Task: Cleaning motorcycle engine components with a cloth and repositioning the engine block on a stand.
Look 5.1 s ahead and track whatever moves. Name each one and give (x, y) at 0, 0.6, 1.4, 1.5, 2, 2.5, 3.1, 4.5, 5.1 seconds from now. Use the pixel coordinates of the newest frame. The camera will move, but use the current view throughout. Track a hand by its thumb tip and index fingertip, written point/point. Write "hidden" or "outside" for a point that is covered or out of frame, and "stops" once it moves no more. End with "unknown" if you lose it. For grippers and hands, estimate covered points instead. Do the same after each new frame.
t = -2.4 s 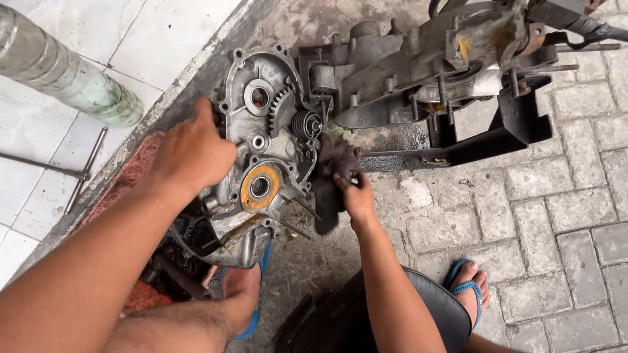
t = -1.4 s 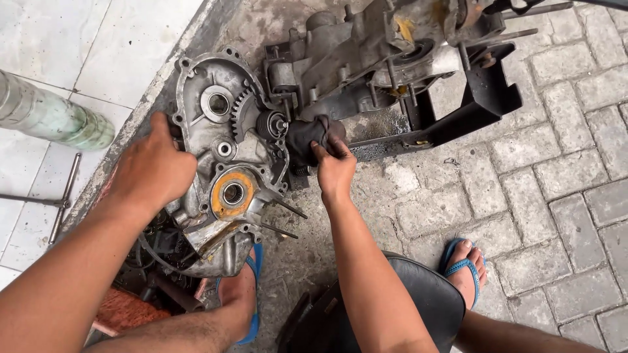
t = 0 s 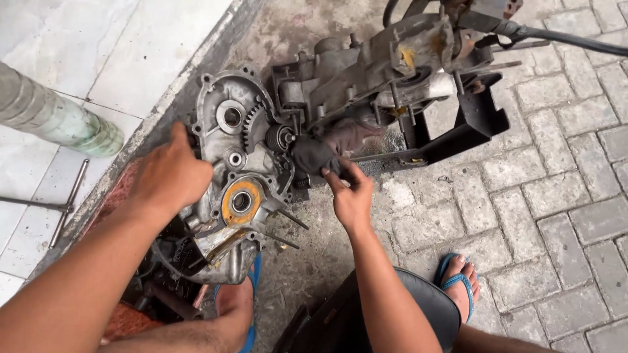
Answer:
silver crankcase half with orange bearing ring: (237, 176) (238, 175) (240, 175) (246, 176) (223, 174) (241, 177) (228, 171) (248, 173) (247, 175)
dark dirty cloth: (329, 149) (372, 155) (306, 171) (317, 174) (439, 144) (402, 148) (420, 133) (440, 156) (466, 90)
left hand: (193, 177)/(181, 130) (202, 173)/(197, 147) (200, 179)/(196, 145) (216, 157)/(201, 146) (184, 159)/(175, 145) (202, 167)/(192, 152) (190, 160)/(181, 139) (214, 172)/(197, 148) (223, 168)/(202, 150)
right hand: (320, 172)/(328, 159) (398, 145)/(401, 144) (312, 157)/(325, 156) (321, 161)/(336, 162) (397, 140)/(413, 127) (415, 131)/(415, 125) (408, 152)/(420, 124) (433, 129)/(442, 109) (493, 79)/(490, 75)

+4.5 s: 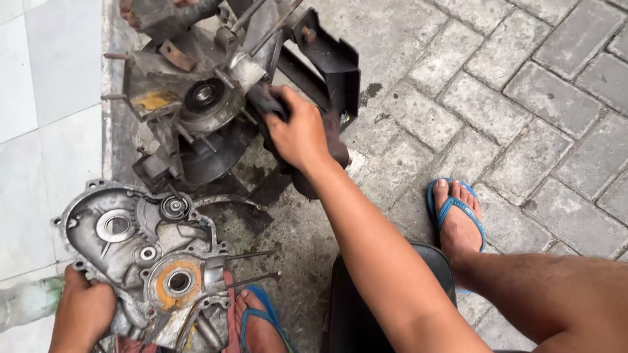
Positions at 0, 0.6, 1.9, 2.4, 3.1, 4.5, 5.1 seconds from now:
silver crankcase half with orange bearing ring: (152, 263) (148, 267) (149, 267) (148, 265) (167, 280) (255, 178) (217, 199)
dark dirty cloth: (299, 132) (254, 72) (241, 83) (260, 110) (288, 126) (361, 170) (394, 166)
left hand: (102, 293)/(91, 275) (108, 283)/(92, 276) (112, 283)/(93, 272) (104, 293)/(83, 270) (123, 305)/(114, 293) (201, 257)/(180, 203) (207, 224)/(187, 190)
right hand: (271, 116)/(266, 92) (252, 49)/(265, 38) (255, 90)/(256, 82) (287, 98)/(279, 95) (297, 135)/(300, 126) (304, 167)/(305, 140) (356, 190)/(363, 170)

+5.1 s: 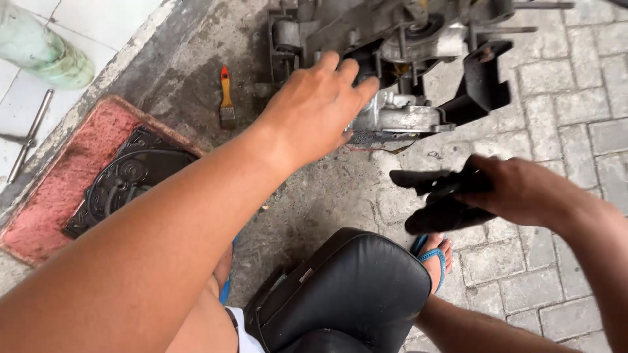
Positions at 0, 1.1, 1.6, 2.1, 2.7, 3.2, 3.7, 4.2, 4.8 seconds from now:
silver crankcase half with orange bearing ring: (378, 118) (369, 111) (388, 123) (425, 162) (464, 200) (510, 159) (458, 185) (463, 146) (447, 142)
dark dirty cloth: (446, 198) (418, 207) (418, 207) (418, 207) (418, 207) (418, 207) hidden hidden hidden
left hand: (342, 128)/(362, 88) (311, 137)/(295, 82) (309, 142)/(298, 94) (401, 205)/(427, 94) (481, 195)/(461, 196) (443, 187)/(442, 199) (471, 235)/(429, 244) (474, 224)/(423, 214) (433, 208)/(425, 211)
right hand: (462, 198)/(473, 187) (437, 131)/(453, 129) (504, 113)/(529, 124) (452, 137)/(496, 153) (497, 160)/(507, 163) outside/(559, 125) (562, 146)/(563, 145) (607, 95)/(619, 79) (586, 88)/(584, 70)

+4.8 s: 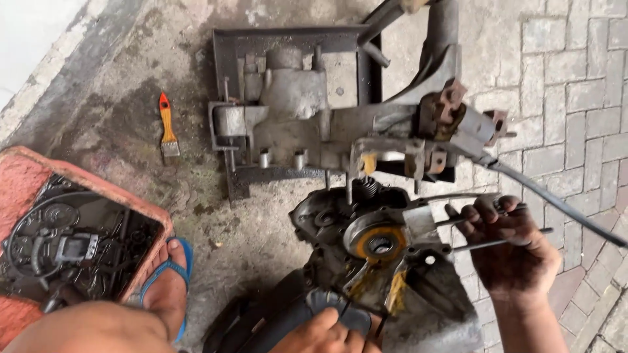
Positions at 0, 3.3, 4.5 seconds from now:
silver crankcase half with orange bearing ring: (385, 263) (387, 230) (392, 222)
left hand: (365, 334)/(358, 335) (376, 259)/(352, 269) (374, 267)/(342, 279)
right hand: (507, 238)/(509, 215) (519, 203)/(513, 200) (531, 187)/(526, 185)

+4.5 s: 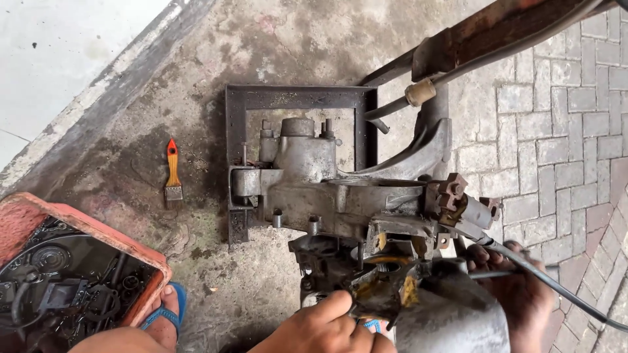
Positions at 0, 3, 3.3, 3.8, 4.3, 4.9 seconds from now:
silver crankcase half with orange bearing ring: (397, 289) (385, 291) (390, 303) (388, 296) (398, 299) (402, 300)
left hand: (390, 344)/(358, 352) (356, 313)/(355, 312) (386, 348)/(342, 337) outside (386, 352)/outside outside
right hand: (517, 257)/(513, 254) (505, 270)/(494, 275) (511, 275)/(509, 276) (496, 273)/(492, 272) (496, 276)/(497, 279) (504, 283)/(506, 281)

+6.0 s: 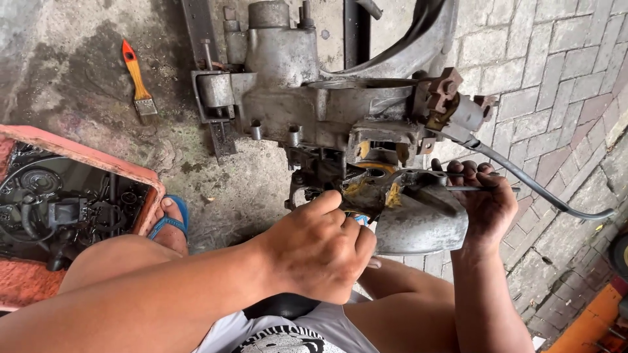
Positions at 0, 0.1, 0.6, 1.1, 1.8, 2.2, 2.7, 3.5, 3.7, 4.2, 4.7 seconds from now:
silver crankcase half with orange bearing ring: (381, 198) (379, 197) (383, 199) (384, 201) (382, 204) (378, 204) (375, 205) (375, 212) (377, 204) (378, 199) (377, 193)
left hand: (350, 252)/(337, 260) (345, 249)/(336, 257) (357, 253)/(340, 261) (346, 253)/(340, 256) (361, 251)/(328, 263) (345, 244)/(325, 263) (343, 246)/(332, 257) (354, 277)/(332, 288) (350, 244)/(339, 242) (350, 235)/(335, 236) (349, 216)/(332, 229)
right hand: (483, 179)/(486, 178) (483, 177)/(484, 177) (484, 177)/(485, 172) (482, 184)/(489, 179) (484, 181)/(488, 174) (480, 182)/(489, 170) (477, 180)/(483, 165) (479, 174)/(487, 188) (486, 170)/(484, 169) (496, 157)/(480, 168) (504, 153)/(494, 155)

